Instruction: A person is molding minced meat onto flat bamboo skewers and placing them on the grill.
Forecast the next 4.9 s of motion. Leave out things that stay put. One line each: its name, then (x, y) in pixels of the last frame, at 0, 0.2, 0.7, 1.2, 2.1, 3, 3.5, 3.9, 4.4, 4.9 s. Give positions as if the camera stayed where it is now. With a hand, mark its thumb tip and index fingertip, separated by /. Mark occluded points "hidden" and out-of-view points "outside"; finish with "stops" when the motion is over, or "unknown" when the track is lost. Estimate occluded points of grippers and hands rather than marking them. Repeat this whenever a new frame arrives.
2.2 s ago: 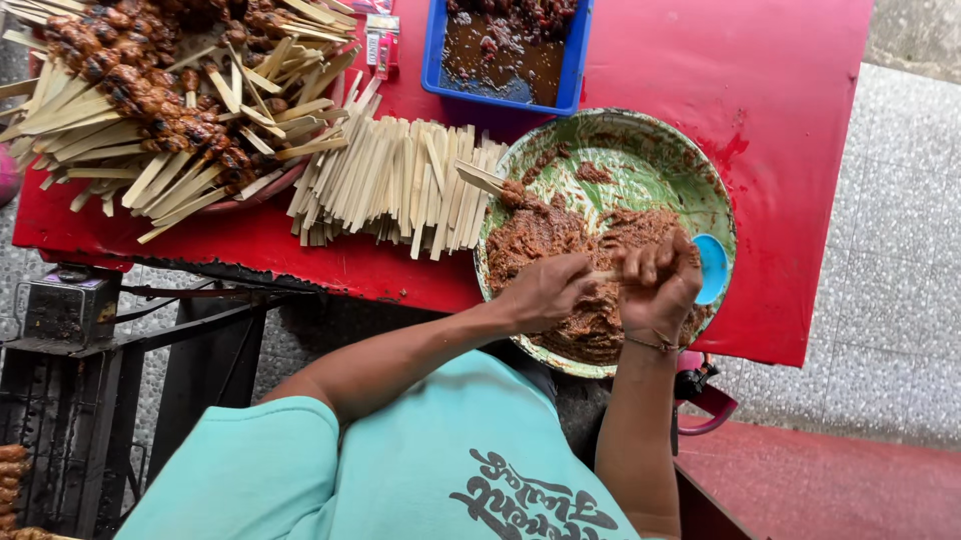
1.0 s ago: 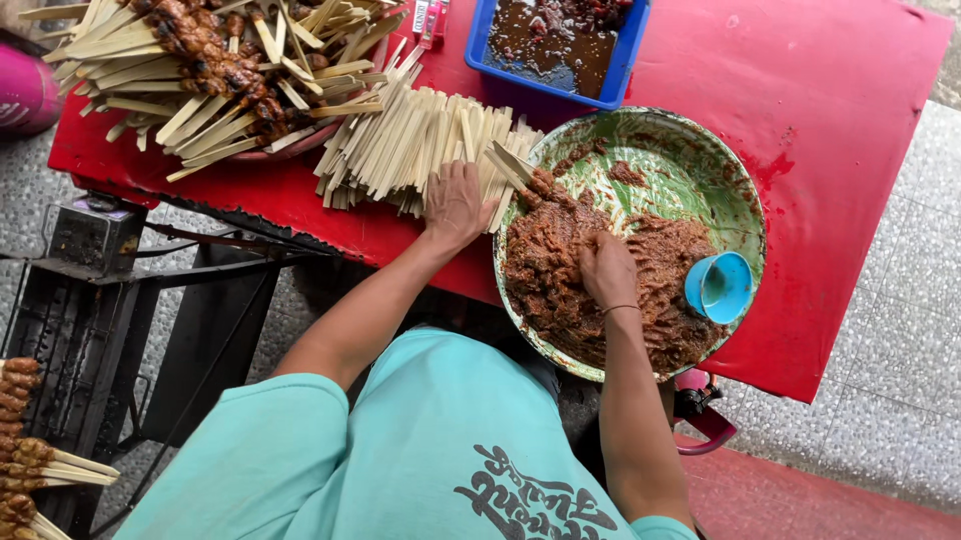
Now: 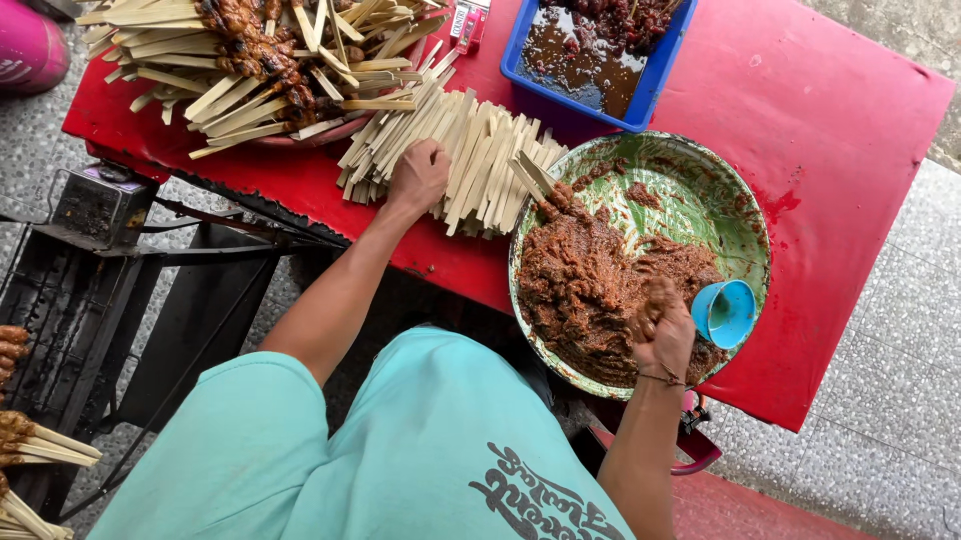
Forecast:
flat bamboo skewer with minced meat: (440, 138) (467, 129) (627, 263) (630, 293) (593, 244) (558, 164) stops
flat bamboo skewer with minced meat: hidden hidden hidden hidden hidden hidden (481, 145) (517, 169) (640, 312) (638, 294)
left hand: (453, 160)/(450, 172) (459, 174)/(464, 177) (587, 273)/(583, 288) (623, 314)/(620, 330) (573, 248)/(572, 256) (480, 193)/(468, 177) (460, 174)/(464, 185) (499, 196)/(507, 199) (614, 328)/(607, 343) (630, 316)/(620, 329)
right hand: (663, 287)/(662, 304) (637, 284)/(640, 283) (720, 270)/(698, 261) (714, 254)/(691, 304) (682, 273)/(663, 275) (690, 288)/(681, 284) (665, 289)/(656, 297) (626, 279)/(632, 283) (737, 262)/(705, 307) (720, 263)/(699, 314)

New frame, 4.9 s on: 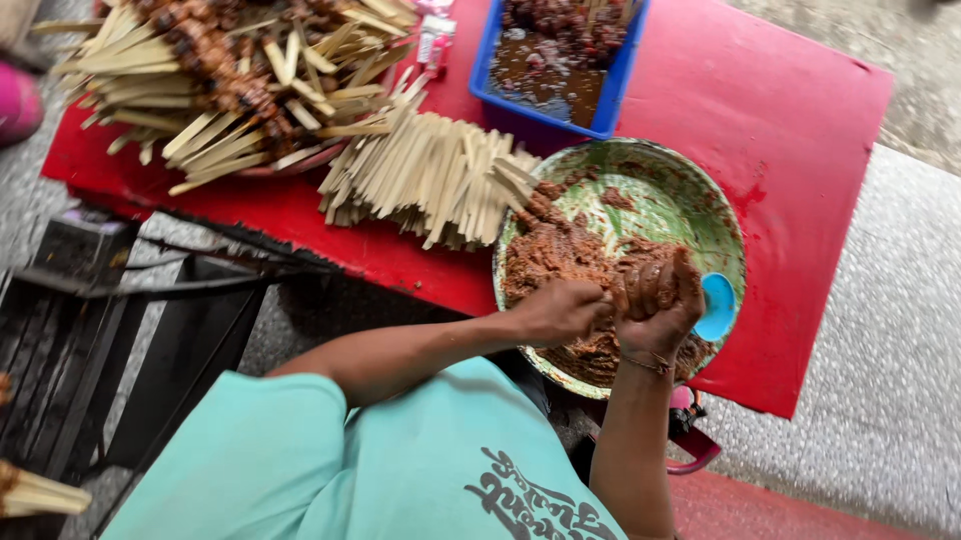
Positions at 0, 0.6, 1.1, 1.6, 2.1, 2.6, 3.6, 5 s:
flat bamboo skewer with minced meat: (613, 299) (612, 305) (525, 184) hidden hidden hidden hidden hidden
bunch of raw minced meat skewers: hidden hidden hidden (516, 208) (555, 213) (516, 241) (465, 399) (47, 453)
left hand: (608, 320)/(600, 334) (590, 320)/(592, 329) (536, 182)/(518, 167) (526, 216)/(515, 192) (545, 234)/(533, 229) (505, 276)/(513, 271) (460, 411)/(459, 422) (76, 444)/(107, 438)
right hand: (684, 262)/(670, 313) (675, 271)/(660, 296) (670, 291)/(655, 294) (653, 282)/(628, 283) (632, 279)/(619, 276) (564, 256)/(571, 239) (518, 360)/(478, 327) (201, 375)/(213, 369)

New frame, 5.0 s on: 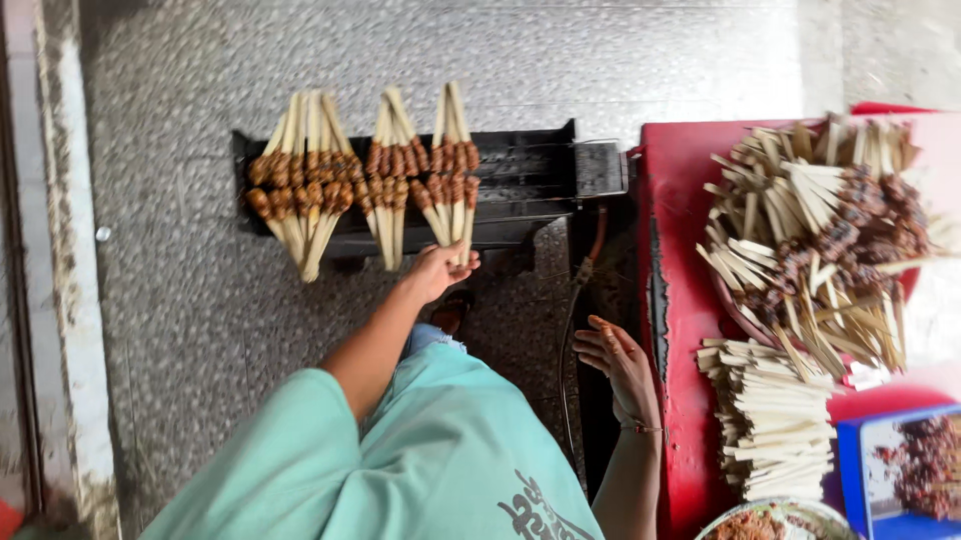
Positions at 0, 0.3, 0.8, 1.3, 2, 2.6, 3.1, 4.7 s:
left hand: (478, 240)/(475, 250) (475, 245)/(467, 252) (489, 332)/(492, 344) (421, 382)/(419, 387) (148, 439)/(155, 449) (107, 334)/(119, 343) (83, 180)/(84, 194) (315, 106)/(320, 108)
right hand: (606, 337)/(590, 327) (642, 394)/(625, 379) (688, 501)/(668, 478) (634, 474)/(618, 454) (420, 433)/(417, 425) (368, 399)/(363, 399) (314, 328)/(300, 329) (119, 266)/(95, 244)

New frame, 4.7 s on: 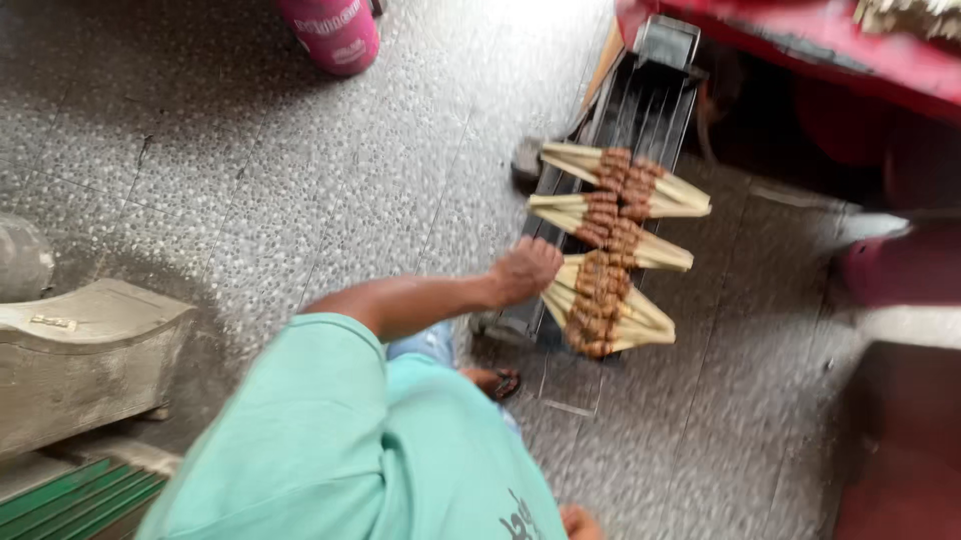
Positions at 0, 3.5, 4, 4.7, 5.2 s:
bunch of grilled meat skewers: (592, 164) (609, 144) (592, 164) stops
left hand: (554, 270)/(554, 267) (589, 134)/(579, 147) (579, 175)/(566, 183) (550, 212)/(550, 212) (519, 205)/(518, 209)
right hand: (591, 502)/(569, 513) (525, 470)/(515, 473) unknown

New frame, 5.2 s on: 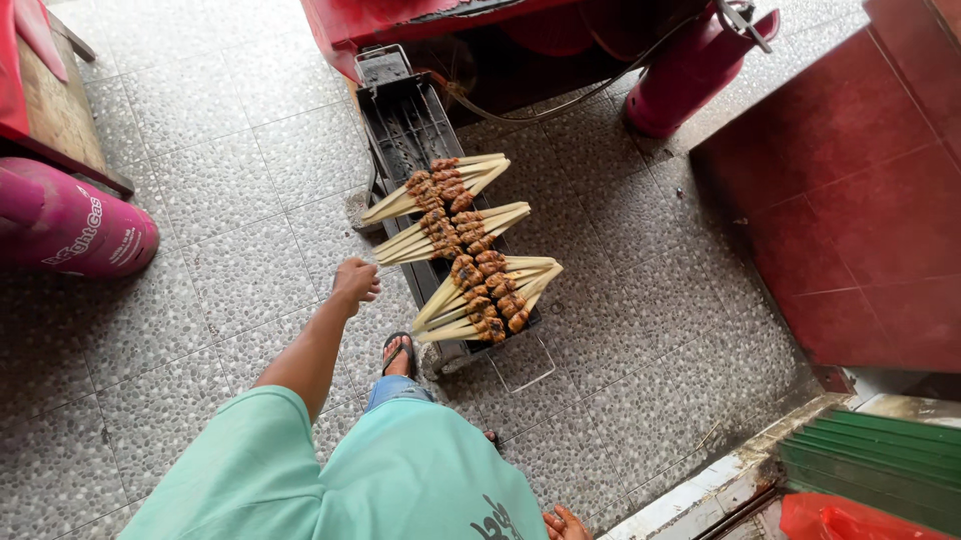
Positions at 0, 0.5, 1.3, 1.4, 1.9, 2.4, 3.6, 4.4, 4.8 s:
left hand: (378, 272)/(380, 275) (526, 318)/(533, 319) (679, 272)/(681, 278) (683, 248)/(685, 255) (656, 155)/(654, 164) (632, 77)/(632, 89) outside outside outside
right hand: (562, 508)/(556, 514) outside unknown

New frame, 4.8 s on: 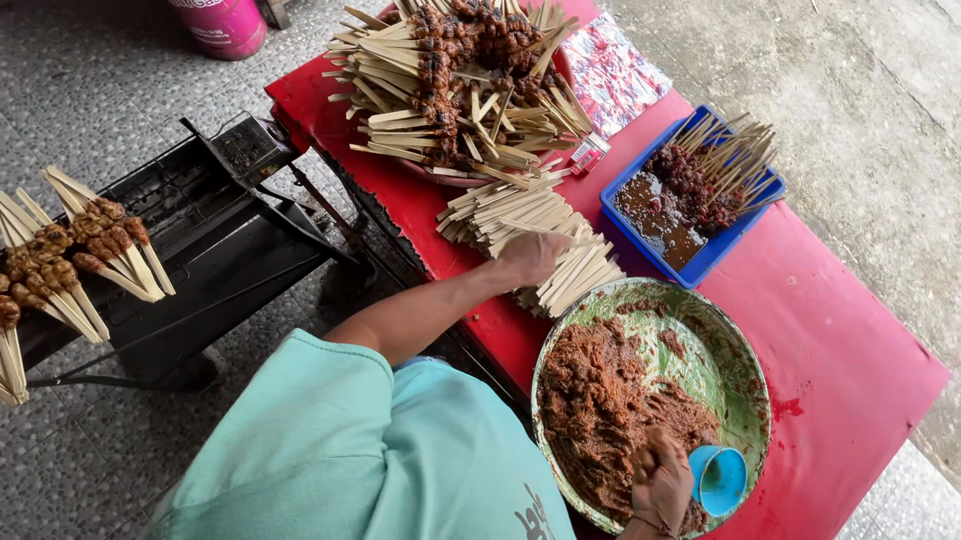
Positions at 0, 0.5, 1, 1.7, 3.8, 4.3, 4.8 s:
flat bamboo skewer with minced meat: (565, 240) (619, 331) (656, 435) (649, 437) (609, 295) stops
left hand: (560, 252)/(573, 257) (604, 339)/(595, 350) (663, 442)/(637, 444) (652, 440)/(632, 451) (537, 248)/(546, 244) (537, 247)/(549, 247) (563, 250)/(570, 244)
right hand: (661, 438)/(657, 434) (742, 448)/(742, 455) (770, 399)/(717, 458) (764, 401)/(715, 450) (700, 445)/(677, 448) (619, 443)/(617, 434) (708, 452)/(691, 444)

